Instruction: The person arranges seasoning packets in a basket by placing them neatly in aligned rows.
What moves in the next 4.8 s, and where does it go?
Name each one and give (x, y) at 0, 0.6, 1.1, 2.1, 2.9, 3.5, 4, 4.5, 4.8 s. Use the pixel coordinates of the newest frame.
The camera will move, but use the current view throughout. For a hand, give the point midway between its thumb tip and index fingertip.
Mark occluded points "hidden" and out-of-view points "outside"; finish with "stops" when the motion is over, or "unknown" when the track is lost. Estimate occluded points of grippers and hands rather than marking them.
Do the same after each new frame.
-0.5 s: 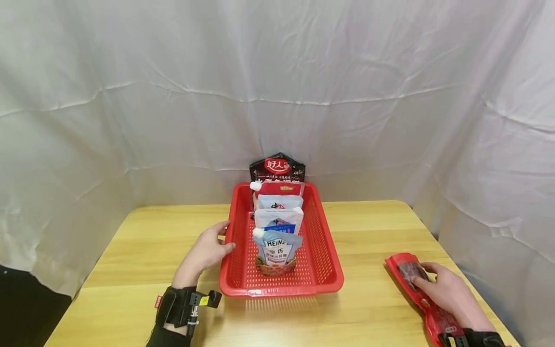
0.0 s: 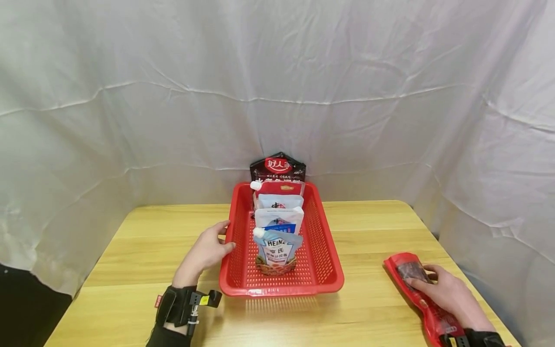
red dried chili pouch: (422, 296) (420, 296) (416, 285) (354, 245) (318, 237) (315, 238) (308, 241) (304, 244) (303, 245)
left hand: (235, 233) (234, 232) (234, 232) (235, 232) (234, 233) (230, 217) (269, 232) (292, 249) (295, 249)
right hand: (418, 276) (417, 275) (414, 256) (360, 217) (326, 208) (323, 210) (316, 216) (311, 218) (311, 218)

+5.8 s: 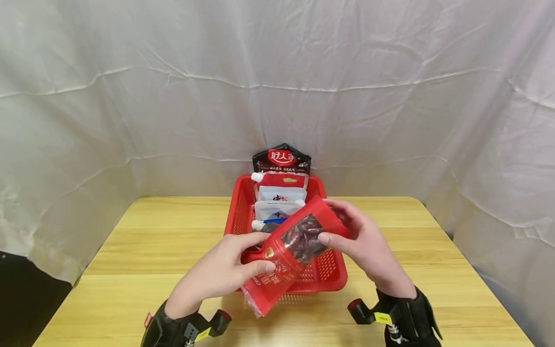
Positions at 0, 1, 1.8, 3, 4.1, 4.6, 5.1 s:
red dried chili pouch: (291, 252) (293, 250) (293, 215) (285, 243) (290, 274) (289, 262) (289, 241)
left hand: (280, 255) (267, 238) (263, 214) (261, 229) (274, 251) (272, 238) (283, 243)
right hand: (322, 217) (327, 221) (332, 207) (322, 222) (297, 250) (300, 233) (308, 222)

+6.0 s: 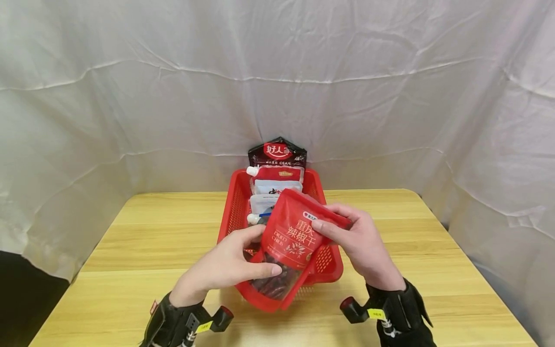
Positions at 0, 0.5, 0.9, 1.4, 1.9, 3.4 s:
red dried chili pouch: (290, 251) (293, 232) (295, 223) (288, 231) (281, 241) hidden
left hand: (282, 253) (274, 235) (242, 206) (226, 206) (226, 217) unknown
right hand: (315, 216) (324, 206) (329, 203) (317, 210) (298, 222) unknown

